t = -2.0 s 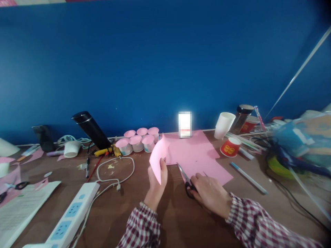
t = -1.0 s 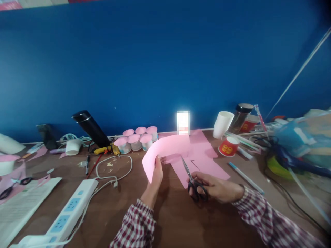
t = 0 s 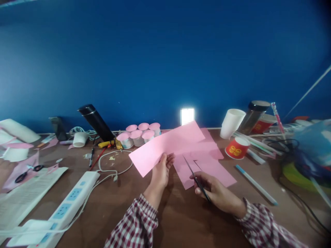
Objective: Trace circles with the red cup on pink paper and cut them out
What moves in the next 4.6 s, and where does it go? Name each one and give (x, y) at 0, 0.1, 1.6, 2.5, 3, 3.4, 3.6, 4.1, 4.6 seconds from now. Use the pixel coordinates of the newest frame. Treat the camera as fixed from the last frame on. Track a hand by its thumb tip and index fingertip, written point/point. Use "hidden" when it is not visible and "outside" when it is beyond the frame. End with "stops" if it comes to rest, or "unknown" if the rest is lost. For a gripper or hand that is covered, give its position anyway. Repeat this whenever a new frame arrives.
black-handled scissors: (195, 178) (197, 175) (202, 170) (203, 168) (203, 167) (203, 167) (203, 167) (205, 166) (206, 167)
pink paper strip: (167, 146) (167, 145) (176, 150) (180, 151) (180, 151) (180, 151) (180, 151) (182, 151) (182, 153)
left hand: (167, 153)/(169, 154) (167, 153)/(169, 154) (175, 157)/(176, 159) (178, 160)/(180, 160) (178, 159)/(180, 160) (179, 159)/(181, 160) (179, 160)/(180, 160) (180, 160)/(184, 161) (182, 162)/(186, 164)
right hand: (194, 188)/(191, 179) (195, 183)/(192, 176) (199, 176)/(195, 168) (200, 173)/(196, 166) (200, 172)/(197, 167) (199, 172)/(197, 166) (200, 172)/(197, 166) (200, 171)/(198, 165) (201, 170)/(198, 166)

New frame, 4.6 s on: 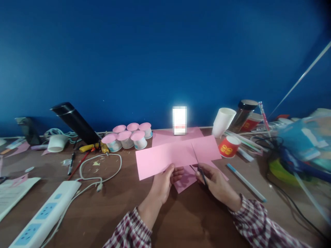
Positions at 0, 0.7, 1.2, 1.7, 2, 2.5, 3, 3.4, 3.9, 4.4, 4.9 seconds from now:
black-handled scissors: (200, 169) (200, 169) (202, 167) (205, 166) (204, 164) (191, 179) (192, 178) (192, 177) (192, 176) (195, 176) (195, 175)
pink paper strip: (175, 155) (175, 155) (176, 157) (178, 154) (166, 152) (164, 152) (174, 155) (174, 156) (173, 156) (175, 162) (175, 162)
left hand: (175, 165)/(179, 166) (175, 165)/(179, 167) (177, 166)/(181, 169) (173, 163)/(175, 170) (169, 160)/(171, 165) (169, 160)/(172, 164) (178, 165)/(181, 170) (177, 165)/(181, 169) (178, 165)/(181, 169) (182, 169)/(186, 182) (184, 170)/(188, 182)
right hand: (194, 172)/(191, 168) (194, 173)/(192, 170) (196, 172)/(197, 173) (198, 167)/(201, 173) (199, 167)/(197, 163) (187, 188)/(184, 182) (188, 187)/(185, 178) (189, 185)/(185, 179) (189, 186)/(186, 178) (190, 182)/(188, 179) (191, 181)/(189, 179)

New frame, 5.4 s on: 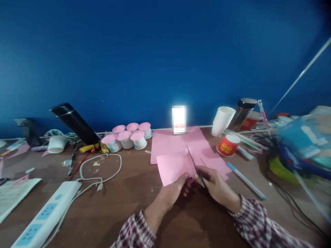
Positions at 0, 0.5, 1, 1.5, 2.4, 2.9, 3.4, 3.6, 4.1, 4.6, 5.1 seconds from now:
black-handled scissors: (197, 169) (201, 167) (200, 166) (210, 159) (207, 163) stops
pink paper strip: (175, 167) (174, 167) (174, 167) (184, 172) (185, 165) (182, 165) (180, 166) stops
left hand: (187, 172)/(190, 186) (186, 171)/(189, 182) (186, 172)/(187, 181) (195, 186)/(194, 197) (172, 163)/(182, 164) (182, 167)/(187, 166) (185, 171)/(186, 168) stops
right hand: (192, 177)/(193, 178) (194, 172)/(194, 164) (194, 175)/(193, 166) (202, 164)/(202, 156) (199, 167)/(200, 160) (198, 168)/(200, 160) (195, 170)/(198, 161) stops

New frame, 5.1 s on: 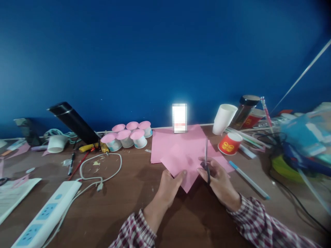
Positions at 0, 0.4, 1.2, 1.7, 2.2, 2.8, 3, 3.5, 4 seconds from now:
black-handled scissors: (206, 163) (199, 166) (195, 170) (194, 171) stops
pink paper strip: (180, 166) (173, 162) (168, 159) stops
left hand: (186, 170)/(187, 168) (180, 165)/(180, 162) (175, 162)/(176, 160) (177, 162)/(177, 163) (178, 163)/(175, 160) stops
right hand: (197, 169)/(200, 159) (194, 171)/(193, 164) (192, 177)/(188, 167) (191, 178)/(187, 168) (191, 177)/(188, 168) (191, 179)/(187, 169) stops

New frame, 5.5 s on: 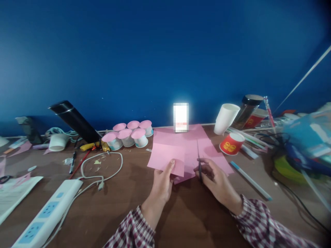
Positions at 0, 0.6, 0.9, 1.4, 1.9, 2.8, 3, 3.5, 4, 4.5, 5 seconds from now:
pink paper strip: (167, 158) (164, 158) (164, 158) (164, 158) (166, 158) (176, 162) (175, 162) (172, 161) (172, 161) (170, 162) (169, 161)
left hand: (175, 161)/(172, 158) (173, 159)/(170, 155) (172, 159)/(169, 155) (171, 159)/(168, 154) (174, 160)/(170, 156) (181, 166)/(179, 159) (181, 165)/(179, 159) (180, 164)/(177, 157) (181, 164)/(177, 157) (179, 165)/(174, 156) (175, 164)/(173, 157)
right hand: (198, 171)/(198, 160) (195, 176)/(192, 163) (194, 176)/(191, 164) (194, 177)/(191, 166) (196, 172)/(195, 161) (201, 169)/(199, 157) (200, 170)/(198, 158) (199, 167)/(198, 159) (197, 168)/(197, 161) (197, 169)/(196, 161) (195, 171)/(195, 162)

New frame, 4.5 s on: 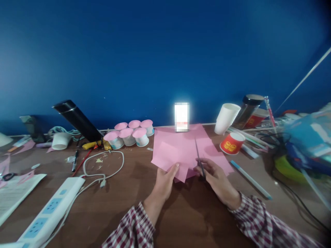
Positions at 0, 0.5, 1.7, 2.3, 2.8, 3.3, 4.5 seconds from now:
black-handled scissors: (200, 161) (198, 162) (190, 175) stops
left hand: (179, 163)/(175, 155) (176, 163)/(173, 156) (172, 160)/(170, 155) stops
right hand: (197, 167)/(197, 160) (195, 169)/(196, 161) (189, 184)/(187, 174) stops

